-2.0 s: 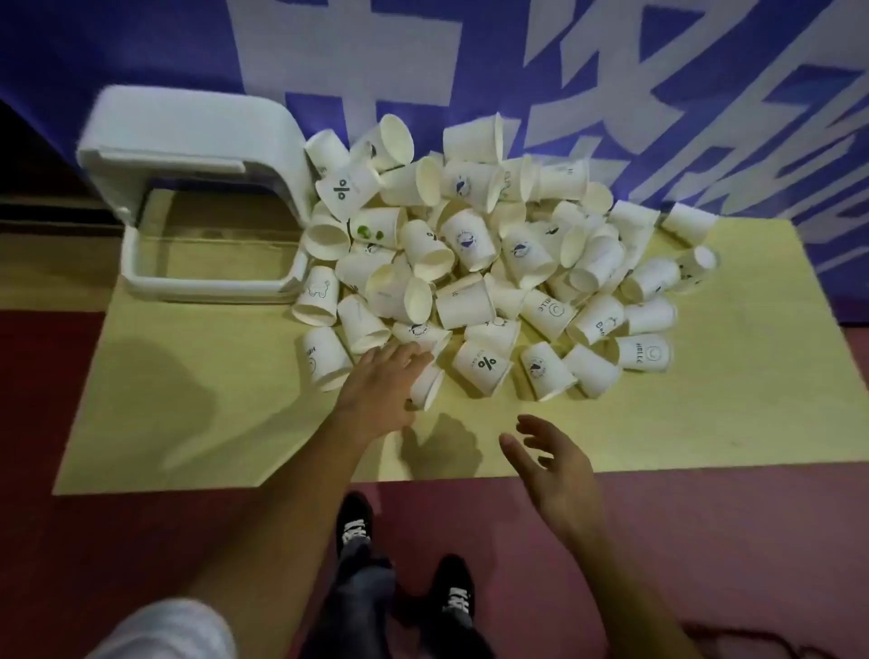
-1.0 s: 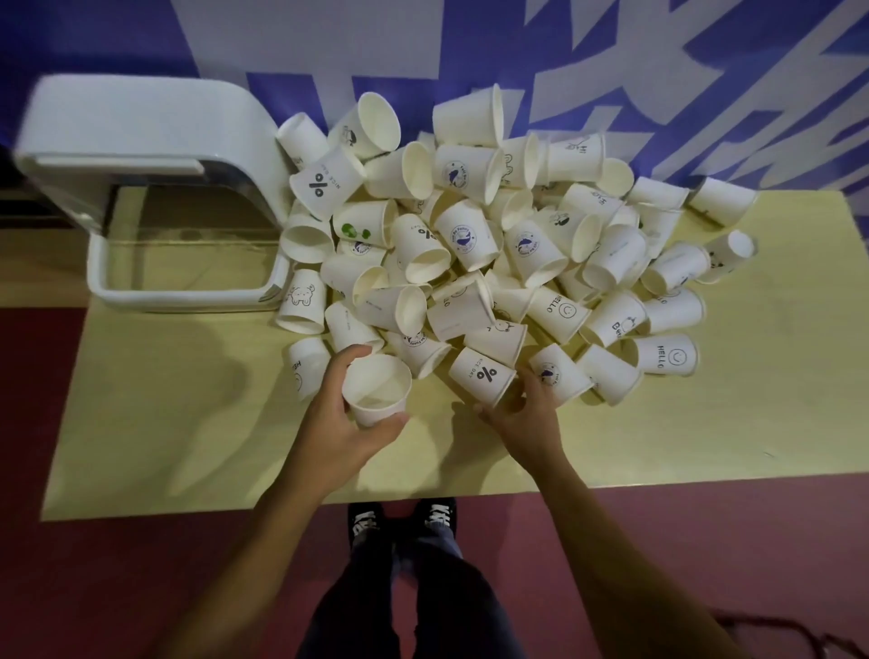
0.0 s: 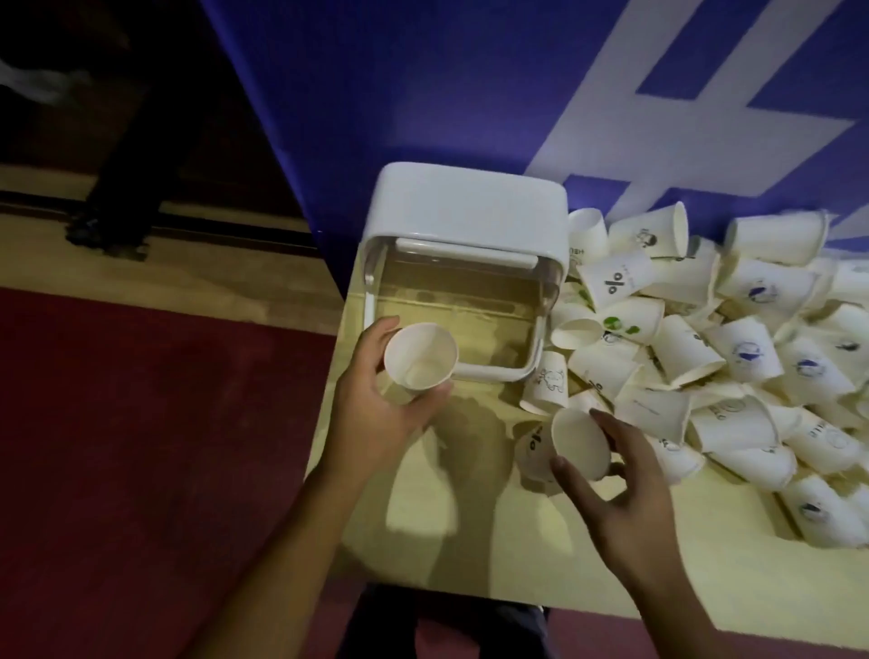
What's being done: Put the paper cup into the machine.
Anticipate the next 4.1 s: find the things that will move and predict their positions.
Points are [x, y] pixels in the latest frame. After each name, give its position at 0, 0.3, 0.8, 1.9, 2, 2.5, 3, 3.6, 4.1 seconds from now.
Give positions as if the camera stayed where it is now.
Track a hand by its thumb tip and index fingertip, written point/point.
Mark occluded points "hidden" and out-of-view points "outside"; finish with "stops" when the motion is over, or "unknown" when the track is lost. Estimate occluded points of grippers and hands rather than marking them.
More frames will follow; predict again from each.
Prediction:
white paper cup with cartoon print: [421, 360] [412, 326] [416, 328] hidden hidden hidden [432, 344] stops
white paper cup with percent sign: [563, 448] [516, 413] [505, 390] [416, 315] [415, 317] [416, 326] stops
white paper cup with hello print: [563, 456] [563, 456] [563, 456] [563, 456] [563, 456] [563, 456] [574, 461] [591, 469] [541, 403]
white paper cup with small text: [654, 412] [654, 412] [654, 412] [654, 412] [654, 412] [654, 412] [654, 412] [654, 412] [683, 413]
left hand: [449, 385]/[407, 329] [432, 349]/[405, 298] [431, 351]/[410, 296] [378, 303]/[390, 292] [383, 308]/[397, 299] [392, 314]/[394, 294] [554, 497]/[603, 479] [588, 505]/[604, 437] [556, 440]/[535, 371]
right hand: [558, 457]/[588, 418] [515, 434]/[541, 393] [501, 407]/[527, 368] [393, 332]/[429, 289] [392, 335]/[426, 292] [406, 349]/[455, 299] [692, 469]/[701, 459] [659, 452]/[708, 381] [683, 440]/[710, 392]

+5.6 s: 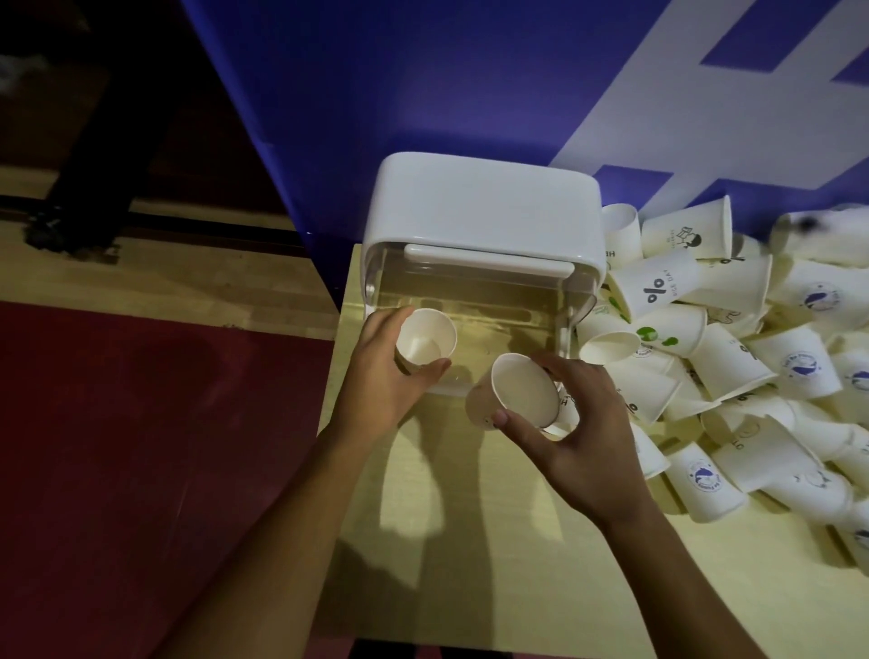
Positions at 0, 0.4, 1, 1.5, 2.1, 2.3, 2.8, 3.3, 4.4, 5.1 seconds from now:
white paper cup with small text: [516, 394] [502, 382] [433, 330] [423, 340] [425, 341] [425, 341] [425, 341] [425, 341] hidden hidden
white paper cup with animal drawing: [563, 412] [563, 412] [563, 412] [563, 412] [563, 412] [563, 412] [582, 393] [611, 430] [418, 327] [425, 338]
white paper cup with small text: [646, 451] [646, 451] [646, 451] [646, 451] [646, 451] [646, 451] [646, 451] [624, 462] [539, 425] [535, 415]
left hand: [448, 362]/[413, 307] [443, 359]/[403, 300] [391, 320]/[409, 301] [392, 330]/[409, 312] [540, 413]/[544, 374] [544, 425]/[601, 419] [571, 416]/[597, 430] [650, 485]/[609, 400] [447, 356]/[397, 290] [448, 361]/[413, 308]
right hand: [497, 410]/[529, 364] [479, 400]/[515, 355] [406, 355]/[443, 302] [396, 368]/[434, 306] [552, 445]/[567, 425] [641, 495]/[652, 476] [626, 495]/[680, 451] [612, 493]/[655, 463] [524, 450]/[556, 390] [524, 439]/[551, 383]

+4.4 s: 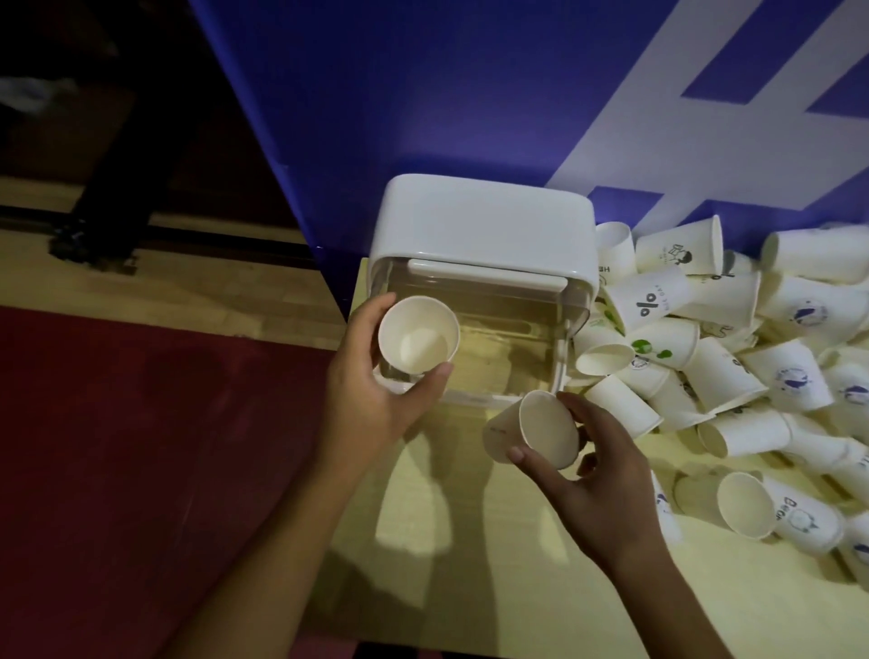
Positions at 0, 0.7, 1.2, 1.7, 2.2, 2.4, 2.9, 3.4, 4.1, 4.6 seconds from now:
white paper cup with small text: [532, 431] [529, 421] [499, 367] [431, 338] [427, 349] [428, 351] [428, 351] [428, 351] [428, 351] hidden
white paper cup with blue logo: [663, 510] [663, 510] [663, 510] [663, 510] [663, 510] [663, 510] [663, 510] [654, 520] [522, 433] [412, 343]
white paper cup with gray print: [729, 501] [729, 501] [729, 501] [729, 501] [729, 501] [729, 501] [729, 501] [729, 501] [714, 494] [539, 423]
left hand: [446, 364]/[399, 301] [448, 369]/[416, 319] [428, 350]/[399, 314] [395, 326]/[407, 305] [400, 342]/[409, 323] [404, 343]/[404, 321] [612, 524]/[660, 497] [646, 535]/[676, 502] [550, 442]/[510, 396] [443, 366]/[392, 316]
right hand: [517, 453]/[549, 398] [517, 443]/[545, 391] [475, 392]/[521, 336] [403, 362]/[445, 310] [399, 372]/[438, 317] [404, 383]/[451, 317] [733, 513]/[736, 510] [761, 541]/[816, 513] [685, 515]/[722, 471] [521, 451]/[552, 393]

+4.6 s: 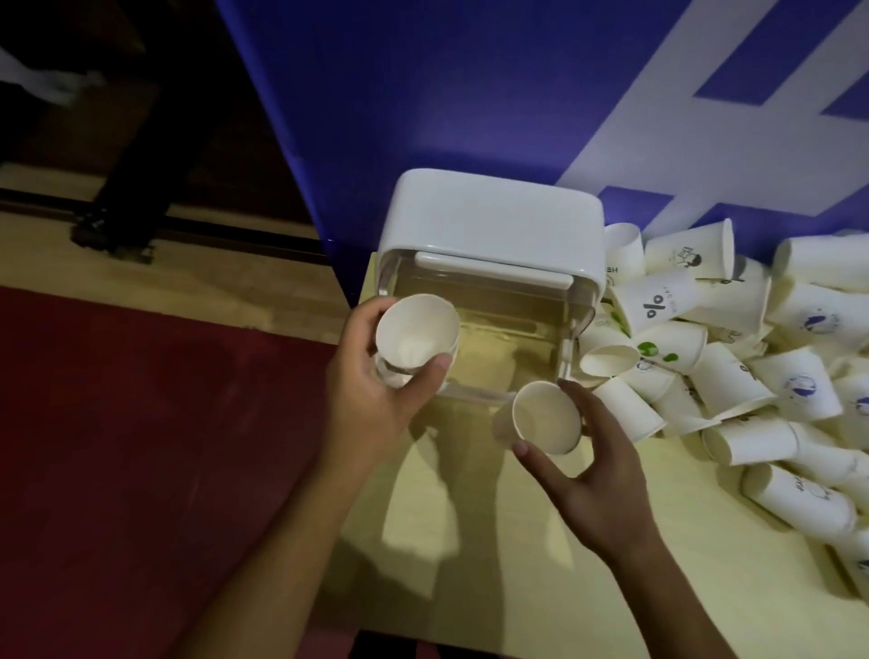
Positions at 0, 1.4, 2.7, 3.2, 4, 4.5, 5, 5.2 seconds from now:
white paper cup with gray print: [540, 419] [443, 326] [426, 341] [426, 341] [426, 341] [426, 341] [426, 341] hidden
white paper cup with percent sign: [654, 300] [654, 300] [654, 300] [654, 300] [718, 322] [701, 350] [610, 352] [524, 355]
white paper cup with blue logo: [797, 383] [797, 383] [797, 383] [797, 383] [804, 381] [788, 373] [725, 388] [637, 383]
left hand: [446, 356]/[399, 306] [387, 315]/[391, 291] [397, 332]/[397, 310] [649, 402]/[642, 339] [716, 355]/[693, 287] [717, 359]/[661, 314] [644, 371]/[589, 303] [555, 354]/[499, 303]
right hand: [521, 445]/[555, 389] [414, 353]/[464, 293] [423, 375]/[469, 320] [652, 470]/[661, 458] [805, 394]/[856, 386] [764, 388]/[807, 382] [705, 391]/[738, 350] [626, 380]/[640, 336]

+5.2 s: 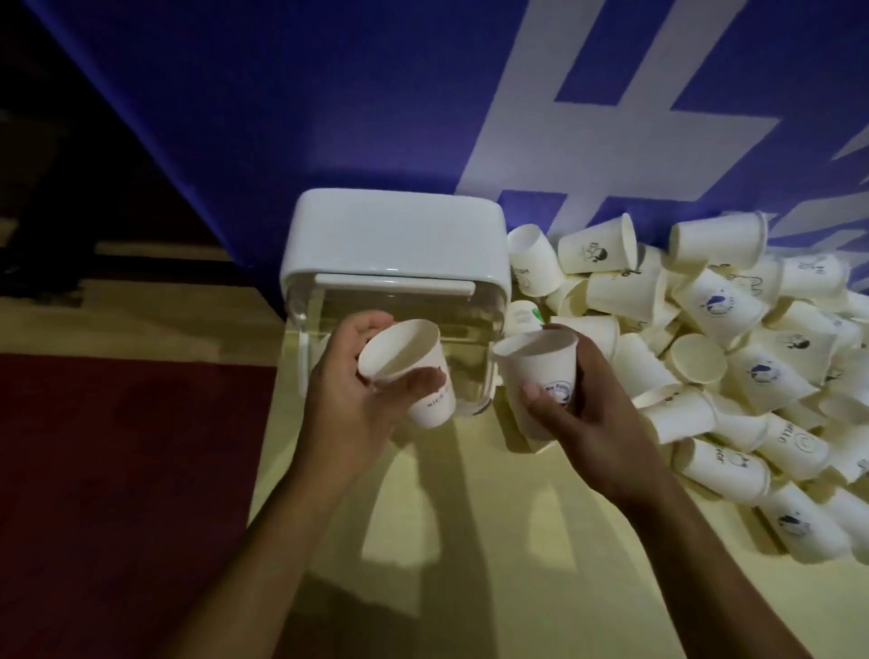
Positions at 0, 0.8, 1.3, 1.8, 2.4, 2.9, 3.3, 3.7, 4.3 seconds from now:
white paper cup with percent sign: [410, 370] [295, 344] [339, 356] [310, 357] hidden hidden hidden hidden hidden
white paper cup with blue logo: [539, 380] [410, 368] [423, 374] [364, 340] [342, 349] [350, 357] [338, 354] stops
white paper cup with green print: [523, 319] [523, 319] [523, 319] [523, 319] [523, 319] [523, 319] [523, 319] [523, 319] [554, 326]
left hand: [443, 364]/[394, 318] [339, 366]/[300, 305] [376, 377]/[342, 320] [295, 340]/[303, 309] [310, 340]/[332, 319] [326, 348]/[330, 324] [419, 380]/[421, 340] [536, 372]/[577, 330] [526, 375]/[559, 327]
right hand: [521, 380]/[535, 334] [387, 390]/[412, 339] [398, 397]/[425, 345] [333, 376]/[368, 321] [316, 384]/[347, 324] [325, 382]/[373, 324] [437, 409]/[461, 380] [610, 462]/[616, 440] [624, 398]/[688, 380]

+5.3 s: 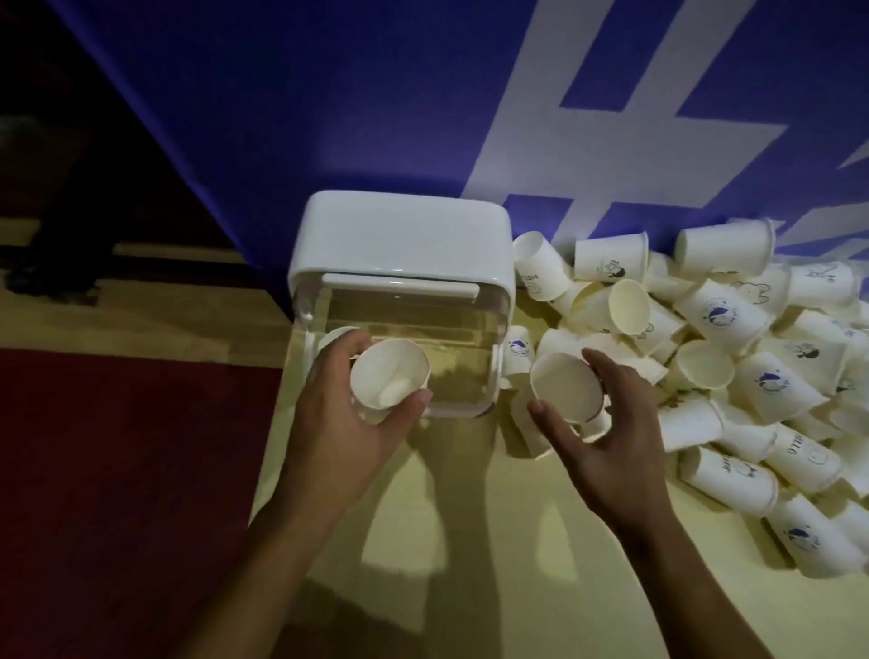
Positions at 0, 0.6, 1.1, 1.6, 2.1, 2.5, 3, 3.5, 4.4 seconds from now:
white paper cup with green print: [390, 376] [312, 332] [346, 353] [336, 352] hidden hidden hidden hidden hidden
white paper cup with percent sign: [559, 394] [438, 385] [439, 386] [391, 351] [340, 341] [347, 352] stops
white paper cup with green leaves: [586, 352] [586, 352] [586, 352] [586, 352] [586, 352] [586, 352] [586, 352] [586, 352] [570, 387]
left hand: [427, 397]/[376, 338] [342, 351]/[306, 300] [369, 375]/[342, 321] [319, 341]/[311, 313] [291, 332]/[313, 313] [317, 351]/[324, 327] [309, 347]/[312, 317] [592, 376]/[597, 335] [629, 438]/[575, 352]
right hand: [539, 400]/[585, 352] [414, 407]/[456, 352] [414, 406]/[455, 355] [361, 377]/[412, 321] [310, 369]/[357, 311] [317, 380]/[363, 316] [332, 383]/[388, 315] [559, 404]/[584, 375] [596, 330]/[655, 297]

